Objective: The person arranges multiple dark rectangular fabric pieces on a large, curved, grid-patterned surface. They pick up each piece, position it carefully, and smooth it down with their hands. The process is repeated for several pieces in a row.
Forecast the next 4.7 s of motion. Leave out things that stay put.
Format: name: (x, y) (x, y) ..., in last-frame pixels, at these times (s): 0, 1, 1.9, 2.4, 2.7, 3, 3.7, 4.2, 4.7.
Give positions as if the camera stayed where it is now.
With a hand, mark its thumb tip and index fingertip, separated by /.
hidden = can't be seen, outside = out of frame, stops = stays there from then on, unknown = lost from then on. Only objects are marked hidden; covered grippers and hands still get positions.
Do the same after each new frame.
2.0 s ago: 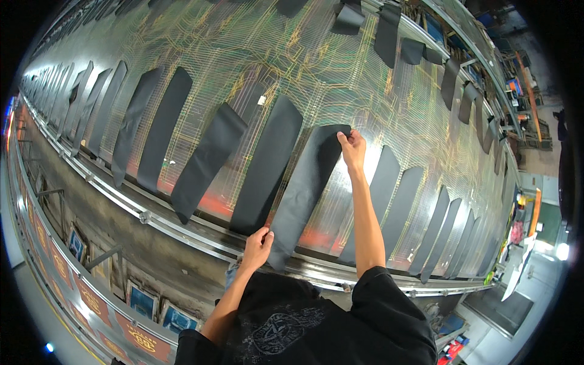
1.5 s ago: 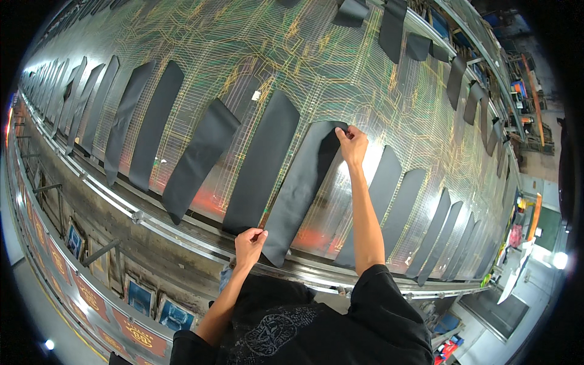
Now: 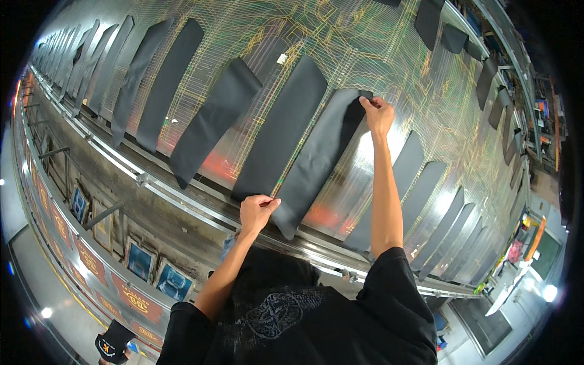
dark gray fabric strip: (319, 160) (321, 160) (319, 160) (318, 160) (319, 161) (319, 159) (326, 154) (332, 146) (332, 146)
left hand: (278, 201)/(273, 201) (282, 202)/(275, 202) (281, 202)/(274, 203) (280, 203)/(274, 203) (281, 203)/(274, 203) (282, 202)/(275, 202) (279, 212)/(268, 211) (201, 174)/(190, 168) (196, 159)/(194, 161)
right hand: (362, 97)/(369, 103) (363, 98)/(369, 104) (361, 98)/(368, 106) (361, 99)/(368, 106) (362, 97)/(368, 105) (359, 99)/(381, 94) (277, 206)/(287, 179) (274, 230)/(286, 214) (210, 189)/(224, 204)

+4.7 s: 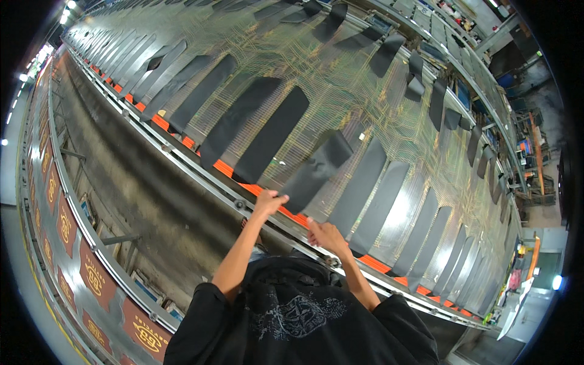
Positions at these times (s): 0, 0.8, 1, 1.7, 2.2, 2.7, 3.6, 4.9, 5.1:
dark gray fabric strip: (317, 172) (329, 157) (318, 150) (305, 159) stops
left hand: (291, 198)/(285, 201) (276, 193)/(260, 196) (271, 188)/(260, 192) (264, 196)/(262, 199) stops
right hand: (314, 220)/(312, 237) (368, 120)/(366, 121) (357, 116)/(359, 119) (338, 123)/(344, 129) stops

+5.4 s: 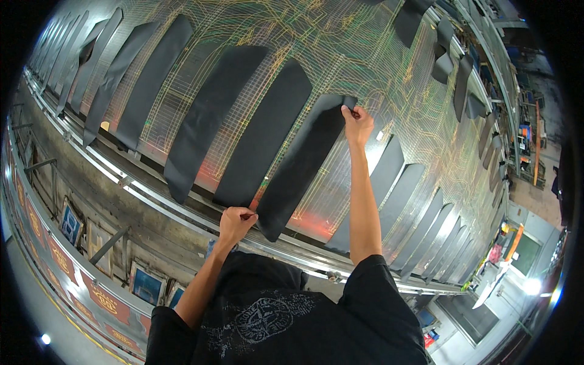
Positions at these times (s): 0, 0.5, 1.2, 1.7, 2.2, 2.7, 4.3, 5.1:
dark gray fabric strip: (303, 164) (301, 171) (313, 154) (329, 157) stops
dark gray fabric strip: (209, 118) (209, 118) (209, 118) (209, 118) (209, 118) (223, 118) (198, 113) (196, 111)
left hand: (257, 216)/(253, 215) (258, 216)/(254, 214) (202, 207)/(203, 207) (147, 198)/(152, 202) (100, 187)/(106, 193) (101, 156)/(104, 161) (154, 162)/(155, 163) (157, 155)/(157, 160)
right hand: (344, 107)/(351, 111) (316, 113)/(338, 95) (255, 232)/(265, 214) (169, 232)/(192, 230) (118, 204)/(133, 204) (201, 175)/(215, 183) (250, 52)/(258, 59) (237, 50)/(247, 56)

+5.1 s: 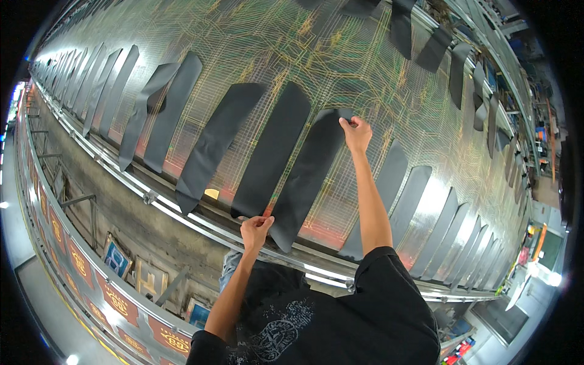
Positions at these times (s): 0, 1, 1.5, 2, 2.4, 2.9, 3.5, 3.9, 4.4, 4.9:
dark gray fabric strip: (308, 176) (309, 175) (309, 175) (308, 175) (308, 175) (306, 177) (313, 168) (321, 162) stops
dark gray fabric strip: (215, 142) (215, 142) (215, 142) (215, 142) (215, 142) (215, 142) (215, 142) (215, 142) (219, 142) (209, 180)
left hand: (272, 217)/(267, 219) (273, 214)/(268, 218) (273, 214)/(268, 218) (272, 214)/(268, 218) (273, 214)/(268, 219) (274, 214)/(268, 220) (263, 220)/(256, 225) (191, 195)/(189, 194) (200, 179)/(199, 183) (155, 221)/(159, 223)
right hand: (342, 120)/(349, 125) (341, 115)/(350, 124) (342, 116)/(350, 123) (340, 117)/(348, 122) (341, 117)/(349, 123) (330, 119)/(346, 105) (266, 231)/(269, 207) (276, 242)/(286, 227) (213, 207)/(231, 224) (269, 119)/(281, 119)

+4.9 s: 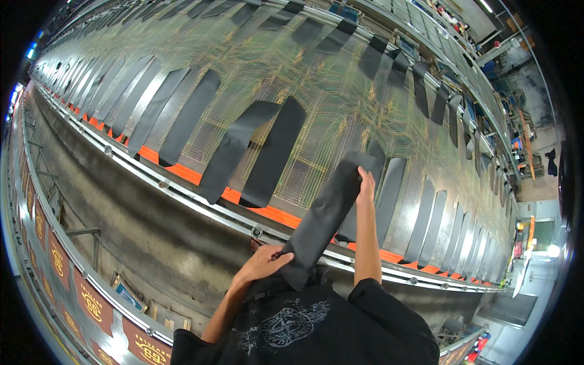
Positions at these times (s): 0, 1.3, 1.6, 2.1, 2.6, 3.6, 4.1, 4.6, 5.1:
dark gray fabric strip: (327, 214) (309, 172) (308, 172) (309, 173) (309, 174) (307, 173) (314, 163) (320, 158) (320, 158)
left hand: (292, 253)/(285, 257) (277, 212)/(274, 217) (278, 212)/(274, 217) (279, 213)/(274, 216) (278, 213)/(273, 217) (279, 212)/(271, 219) (260, 207)/(255, 219) (213, 182)/(206, 182) (218, 174)/(216, 178)
right hand: (362, 168)/(364, 167) (331, 128)/(341, 137) (331, 129)/(341, 137) (331, 128)/(340, 136) (331, 128)/(339, 136) (318, 124)/(328, 111) (276, 216)/(280, 193) (280, 234)/(283, 219) (269, 225)/(289, 228)

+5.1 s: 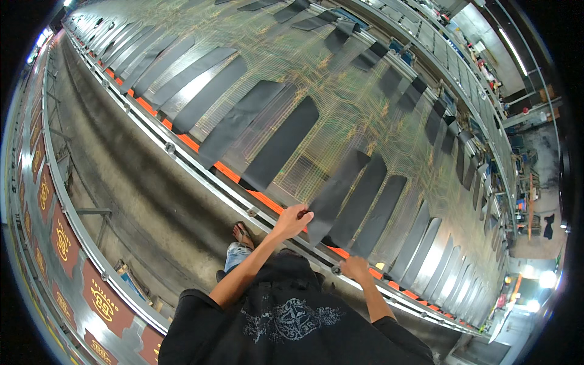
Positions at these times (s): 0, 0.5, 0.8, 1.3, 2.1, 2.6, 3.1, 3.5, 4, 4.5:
dark gray fabric strip: (334, 194) (319, 210) (313, 171) (308, 170) (308, 169) (308, 171) (308, 171) (307, 179) (309, 171) (308, 170)
left hand: (314, 216)/(306, 217) (289, 213)/(281, 220) (271, 193)/(261, 204) (272, 199)/(268, 204) stops
right hand: (336, 261)/(349, 264) (349, 175)/(341, 174) (353, 132)/(356, 142) (338, 131)/(345, 141) (336, 131)/(341, 136) (336, 130)/(341, 136) (336, 130)/(341, 136) (336, 129)/(341, 137) (337, 130)/(341, 137) (338, 131)/(351, 128)

